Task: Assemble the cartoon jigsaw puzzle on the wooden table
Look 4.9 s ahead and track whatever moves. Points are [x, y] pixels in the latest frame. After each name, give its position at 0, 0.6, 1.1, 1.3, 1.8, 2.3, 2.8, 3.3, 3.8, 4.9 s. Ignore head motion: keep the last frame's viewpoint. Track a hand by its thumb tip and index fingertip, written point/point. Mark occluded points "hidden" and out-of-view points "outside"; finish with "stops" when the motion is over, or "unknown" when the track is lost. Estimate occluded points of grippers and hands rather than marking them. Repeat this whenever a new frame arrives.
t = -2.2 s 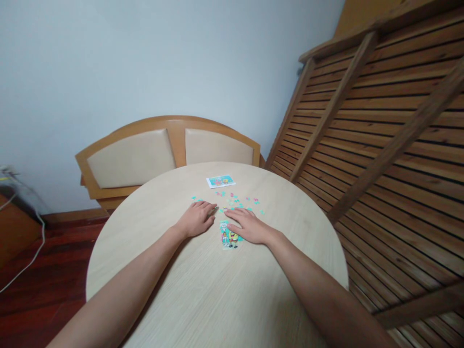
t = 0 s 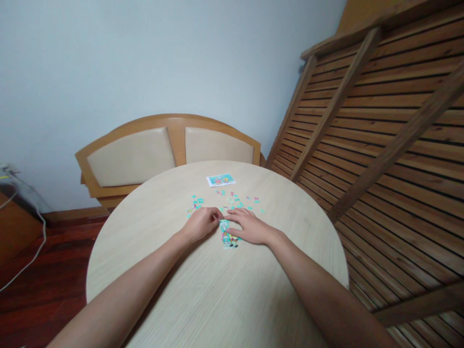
pink puzzle piece: [256, 198] [256, 198] hidden hidden hidden hidden hidden hidden [261, 201] [263, 207]
left hand: [217, 221]/[222, 220] [217, 219]/[219, 220] [207, 216]/[209, 214] [202, 214]/[203, 210] [205, 211]/[202, 203] [193, 214]/[195, 200] [204, 217]/[198, 200] [206, 212]/[207, 205] [213, 216]/[214, 209] [209, 219]/[214, 220]
right hand: [227, 232]/[222, 218] [226, 232]/[222, 218] [246, 214]/[244, 205] [252, 210]/[251, 203] [246, 212]/[249, 201] [262, 211]/[260, 208] [243, 217]/[241, 205] [246, 209]/[247, 199] [261, 204]/[260, 202] [262, 209]/[261, 207]

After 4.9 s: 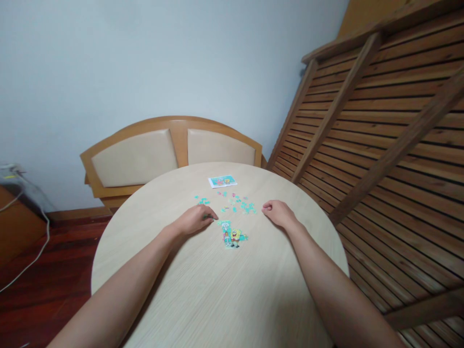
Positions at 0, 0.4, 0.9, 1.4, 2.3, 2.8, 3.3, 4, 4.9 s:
pink puzzle piece: [265, 208] [265, 210] [262, 212] [258, 214] [220, 231] [216, 236] stops
left hand: [212, 219]/[217, 220] [209, 218]/[214, 217] [214, 222]/[217, 221] [216, 219]/[219, 219] [218, 234]/[219, 234] [213, 239]/[213, 239] [189, 206]/[189, 205] [198, 205]/[197, 206] [199, 206]/[197, 208]
right hand: [264, 209]/[263, 208] [265, 213]/[263, 208] [264, 214]/[263, 211] [259, 216]/[258, 214] [229, 238]/[226, 230] stops

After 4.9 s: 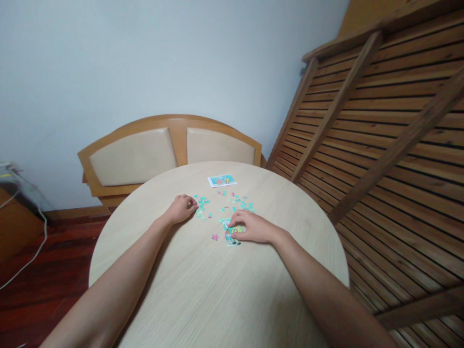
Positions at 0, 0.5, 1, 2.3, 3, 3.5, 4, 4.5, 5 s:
pink and teal puzzle piece: [197, 205] [198, 205] [218, 223] [223, 228] stops
left hand: [198, 206]/[196, 207] [199, 206]/[196, 206] [219, 221]/[219, 225] [225, 226]/[226, 229] [225, 230]/[224, 232] [222, 229]/[222, 230] [215, 243]/[214, 237] [219, 239]/[217, 236] [220, 237]/[219, 233]

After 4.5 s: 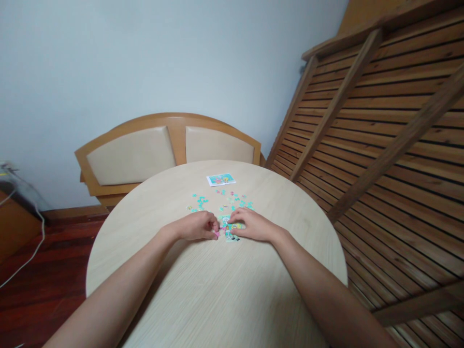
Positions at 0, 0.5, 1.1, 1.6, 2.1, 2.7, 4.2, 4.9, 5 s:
light blue patterned puzzle piece: [208, 216] [208, 216] [208, 216] [208, 216] [208, 214] [211, 216] [220, 220] stops
left hand: [217, 238]/[216, 236] [219, 236]/[217, 233] [216, 234]/[213, 231] [196, 212]/[195, 211] [208, 215]/[208, 213] [210, 218]/[211, 216] [220, 221]/[220, 222] stops

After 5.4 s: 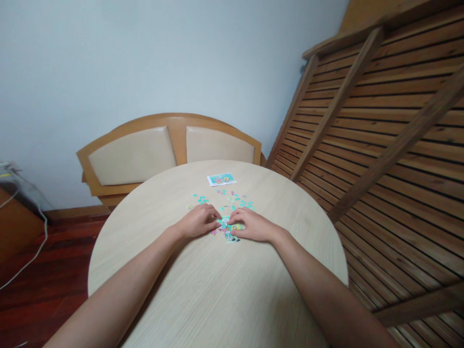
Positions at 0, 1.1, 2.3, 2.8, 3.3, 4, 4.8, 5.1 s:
bright pink puzzle piece: [233, 192] [233, 192] [233, 192] [237, 188] [260, 204] [248, 218] [228, 212] [223, 218]
left hand: [221, 224]/[221, 221] [219, 226]/[222, 227] [213, 230]/[213, 224] [211, 224]/[211, 221] [212, 221]/[212, 221] [212, 221]/[213, 221] [222, 216]/[223, 218] [223, 215]/[223, 217]
right hand: [231, 234]/[227, 227] [230, 232]/[227, 226] [238, 206]/[232, 201] [240, 194]/[237, 189] [267, 206]/[260, 205] [250, 222]/[248, 221] [227, 215]/[228, 215] [220, 219]/[223, 220]

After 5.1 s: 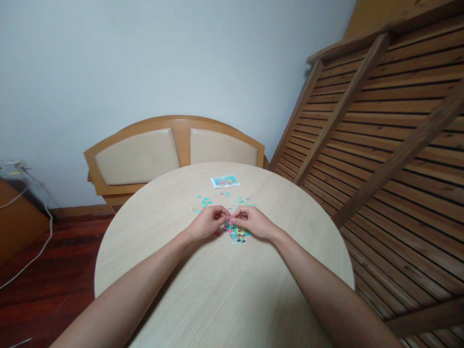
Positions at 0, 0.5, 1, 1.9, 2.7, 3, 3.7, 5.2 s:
bright pink puzzle piece: [231, 220] [229, 230] [231, 234] [230, 234] stops
left hand: [230, 218]/[231, 220] [227, 227]/[229, 231] [227, 230]/[230, 235] [225, 229]/[227, 226] [219, 232]/[219, 230] [217, 236]/[217, 234] [224, 236]/[220, 234] [195, 210]/[195, 210]
right hand: [229, 222]/[231, 222] [234, 238]/[231, 231] [234, 239]/[235, 235] [230, 237]/[230, 233] [230, 237]/[229, 237] [230, 236]/[230, 237] [230, 234]/[226, 234] [231, 231]/[226, 232]

